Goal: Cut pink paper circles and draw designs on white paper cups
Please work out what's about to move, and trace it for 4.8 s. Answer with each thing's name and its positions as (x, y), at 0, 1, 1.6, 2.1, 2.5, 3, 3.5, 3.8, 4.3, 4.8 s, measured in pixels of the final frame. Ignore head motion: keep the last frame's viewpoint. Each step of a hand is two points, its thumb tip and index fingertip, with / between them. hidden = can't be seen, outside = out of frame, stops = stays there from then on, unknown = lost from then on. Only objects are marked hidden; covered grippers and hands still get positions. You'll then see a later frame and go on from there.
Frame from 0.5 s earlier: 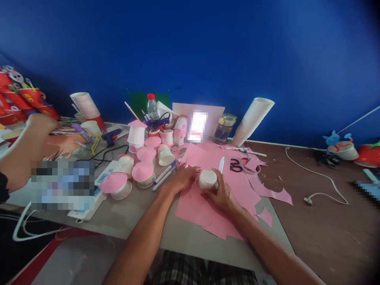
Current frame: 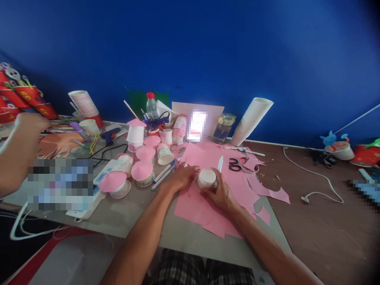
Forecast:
white marker with green end: (220, 167) (220, 167) (220, 167) (220, 167) (220, 167) (219, 167) (254, 157) (231, 160) (212, 157) (211, 157)
left hand: (193, 176)/(202, 170) (194, 175)/(202, 171) (192, 175)/(202, 172) (193, 172)/(201, 169) (206, 178)/(211, 170) (208, 179)/(211, 179) (206, 174)/(210, 179) (211, 176)/(211, 182) (211, 174)/(214, 182) (209, 174)/(212, 185)
right hand: (203, 188)/(209, 169) (203, 189)/(210, 170) (203, 188)/(209, 170) (204, 188)/(209, 171) (203, 188)/(210, 169) (203, 189)/(210, 170) (268, 155)/(252, 151) (230, 157)/(227, 159) (208, 157)/(211, 165) (205, 160)/(209, 166)

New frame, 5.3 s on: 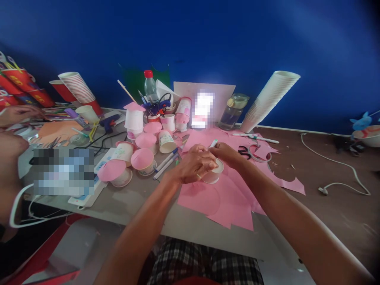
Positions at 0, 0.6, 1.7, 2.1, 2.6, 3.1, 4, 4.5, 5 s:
white paper cup: (213, 170) (213, 170) (214, 171) (214, 172) (214, 170) (214, 171) (214, 170) (241, 154) (250, 154)
white marker with green end: (213, 144) (215, 144) (233, 199) (219, 209) (203, 195) (201, 199) (229, 155) (261, 140) (275, 142)
left hand: (215, 163)/(216, 175) (215, 162)/(215, 173) (217, 163)/(220, 171) (216, 163)/(218, 171) (215, 164)/(218, 172) (215, 164)/(218, 172) (212, 160)/(217, 167) (202, 159)/(202, 158) (199, 185)/(203, 161)
right hand: (207, 151)/(212, 155) (210, 152)/(213, 156) (229, 196)/(225, 195) (214, 201)/(209, 201) (206, 194)/(196, 184) (205, 200)/(197, 190) (211, 171)/(220, 150) (238, 156)/(248, 140) (247, 155)/(264, 138)

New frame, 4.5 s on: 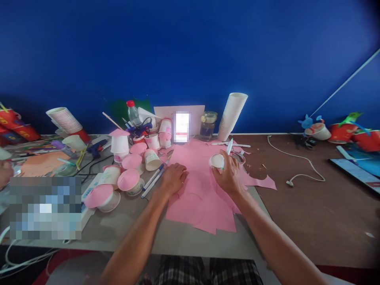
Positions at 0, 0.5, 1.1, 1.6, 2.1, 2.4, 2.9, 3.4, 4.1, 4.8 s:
white paper cup: (217, 162) (224, 161) (223, 161) (222, 161) (222, 162) (222, 161) (221, 161) (220, 160) (224, 160) (220, 163)
white marker with green end: (229, 149) (240, 149) (240, 149) (238, 149) (237, 150) (238, 150) (236, 151) (237, 151) (242, 150) (235, 151)
left hand: (186, 171)/(186, 171) (186, 197)/(188, 174) (181, 187)/(186, 179) (180, 186)/(185, 175) (180, 186)/(183, 178) (179, 186)/(182, 176) (180, 186)/(182, 179) (179, 184)/(181, 179) (184, 175)/(186, 168) (179, 160)/(180, 161)
right hand: (215, 165)/(220, 150) (222, 162)/(231, 146) (222, 162)/(232, 147) (221, 163)/(230, 148) (222, 163)/(230, 148) (221, 163)/(230, 148) (220, 163)/(229, 148) (220, 164)/(229, 149) (223, 162)/(234, 146) (220, 164)/(227, 149)

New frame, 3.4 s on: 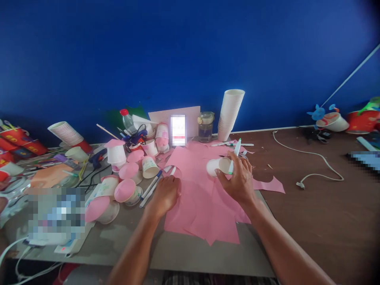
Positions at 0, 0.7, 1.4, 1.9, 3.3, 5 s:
white paper cup: (218, 166) (225, 167) (222, 171) (224, 170) (208, 191) (205, 189)
white marker with green end: (235, 155) (241, 154) (233, 156) (237, 155) (213, 159) (228, 163)
pink paper sheet with curved cutouts: (194, 176) (197, 177) (192, 175) (190, 173) (170, 159) (179, 168)
left hand: (178, 192)/(179, 187) (181, 183)/(183, 175) (175, 168)/(177, 169) (182, 173)/(178, 170) (173, 170)/(167, 175) (176, 170)/(173, 181)
right hand: (218, 170)/(226, 153) (222, 168)/(232, 151) (218, 170)/(224, 154) (222, 168)/(228, 153) (202, 186)/(205, 163) (220, 175)/(220, 159)

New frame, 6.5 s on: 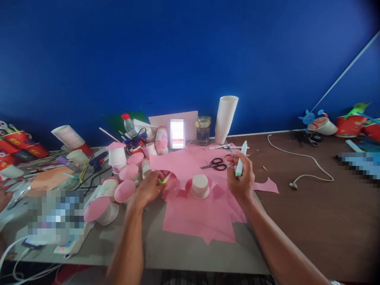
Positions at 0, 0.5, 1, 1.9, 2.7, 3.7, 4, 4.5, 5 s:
white marker with green end: (242, 159) (197, 198) (194, 196) (192, 196) (195, 196) (217, 166) (215, 162) (208, 178) hidden
pink paper sheet with curved cutouts: (180, 165) (180, 165) (180, 165) (180, 165) (180, 165) (185, 164) (182, 163) (168, 151) (178, 159)
green marker cap: (165, 180) (174, 174) (179, 176) (180, 177) (183, 179) (215, 157) (212, 156) hidden hidden
left hand: (165, 184)/(163, 180) (174, 172)/(176, 170) (179, 174)/(181, 172) (179, 173)/(179, 172) (179, 176)/(187, 176) (180, 173)/(181, 172) (174, 168)/(176, 165) (155, 164)/(157, 160) (175, 173)/(168, 160)
right hand: (230, 166)/(236, 153) (197, 210)/(187, 198) (192, 204)/(184, 199) (193, 201)/(185, 198) (194, 200)/(187, 199) (212, 171)/(210, 166) (215, 168)/(209, 167) (217, 166)/(210, 166) (221, 170)/(210, 164)

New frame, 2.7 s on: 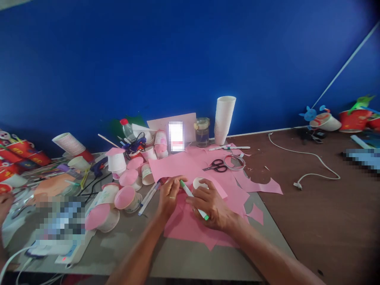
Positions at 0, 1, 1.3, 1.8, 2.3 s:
white marker with green end: (195, 200) (217, 168) (214, 164) (208, 181) hidden
pink paper sheet with curved cutouts: (183, 167) (184, 168) (181, 167) (166, 156) (177, 162)
green marker cap: (182, 183) (214, 159) (211, 158) hidden hidden
left hand: (178, 180)/(186, 179) (179, 177)/(180, 175) (172, 172)/(175, 169) (153, 170)/(155, 165) (174, 177)/(167, 164)
right hand: (194, 205)/(186, 204) (211, 173)/(210, 168) (214, 171)/(208, 170) (217, 168)/(210, 168) (221, 172)/(210, 166)

